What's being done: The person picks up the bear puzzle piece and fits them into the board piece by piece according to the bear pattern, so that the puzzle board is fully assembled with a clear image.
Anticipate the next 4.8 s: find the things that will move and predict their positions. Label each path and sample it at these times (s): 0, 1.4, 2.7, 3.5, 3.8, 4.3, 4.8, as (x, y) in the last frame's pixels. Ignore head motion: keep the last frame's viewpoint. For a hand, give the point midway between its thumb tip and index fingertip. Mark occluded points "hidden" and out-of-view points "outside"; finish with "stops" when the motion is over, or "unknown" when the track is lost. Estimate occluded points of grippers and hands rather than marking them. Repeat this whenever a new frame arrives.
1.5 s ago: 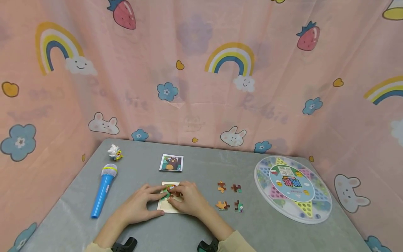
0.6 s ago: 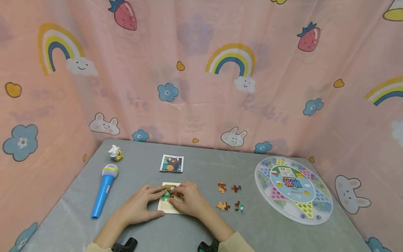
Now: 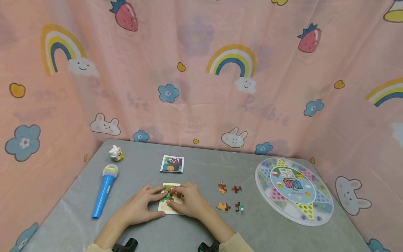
right hand: (175, 198) (176, 196) (233, 177) (230, 187) (230, 186) (229, 186) (230, 183)

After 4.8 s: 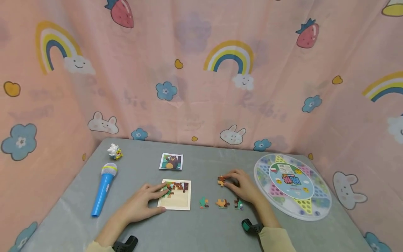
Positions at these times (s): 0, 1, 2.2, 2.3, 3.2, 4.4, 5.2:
brown and orange puzzle piece: (222, 181) (225, 168) (179, 180) (177, 182) (175, 192) stops
right hand: (229, 180) (232, 168) (188, 179) (185, 182) (184, 193) stops

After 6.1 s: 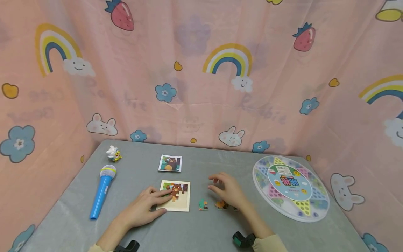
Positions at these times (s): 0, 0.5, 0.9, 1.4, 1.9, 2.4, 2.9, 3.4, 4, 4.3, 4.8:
dark brown puzzle piece: (235, 188) (235, 188) (235, 188) (235, 188) (235, 187) (234, 186) (234, 186) (234, 184) (232, 177) (227, 178) (206, 181)
right hand: (214, 182) (241, 176) (243, 181) (243, 186) (243, 187) (242, 187) (242, 187) (243, 184) (240, 180) (235, 179) (214, 183)

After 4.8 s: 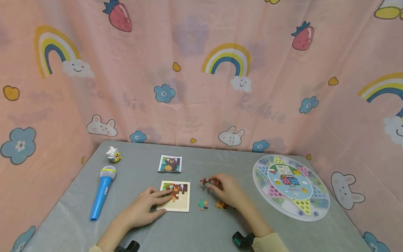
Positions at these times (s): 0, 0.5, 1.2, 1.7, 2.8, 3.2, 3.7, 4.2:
dark brown puzzle piece: (206, 181) (185, 191) (182, 195) stops
right hand: (214, 182) (194, 191) (190, 196) (190, 195) (189, 195) stops

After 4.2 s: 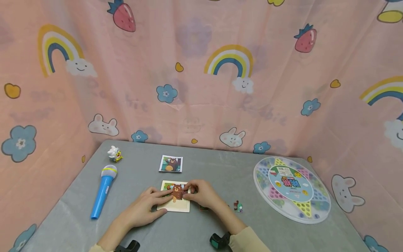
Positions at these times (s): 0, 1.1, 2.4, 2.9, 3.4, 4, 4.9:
teal corner puzzle piece: hidden (203, 206) (204, 206) (203, 205) (206, 201) (211, 193) (185, 183)
left hand: (178, 202) (173, 195) stops
right hand: (189, 193) (193, 189) (210, 207) (211, 206) (214, 201) (218, 192) (193, 184)

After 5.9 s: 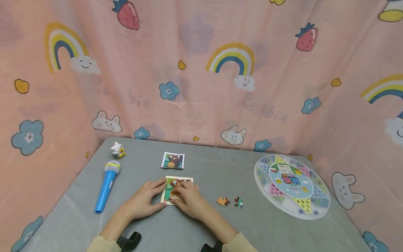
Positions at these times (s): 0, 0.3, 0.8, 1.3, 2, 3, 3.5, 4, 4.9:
orange bear belly puzzle piece: (223, 202) (223, 202) (223, 202) (223, 202) (223, 202) (222, 202) (222, 201) (223, 200) (225, 193)
right hand: (177, 197) (177, 197) (177, 198) (178, 197) (220, 182) (230, 200) (230, 200) (230, 199) (232, 193)

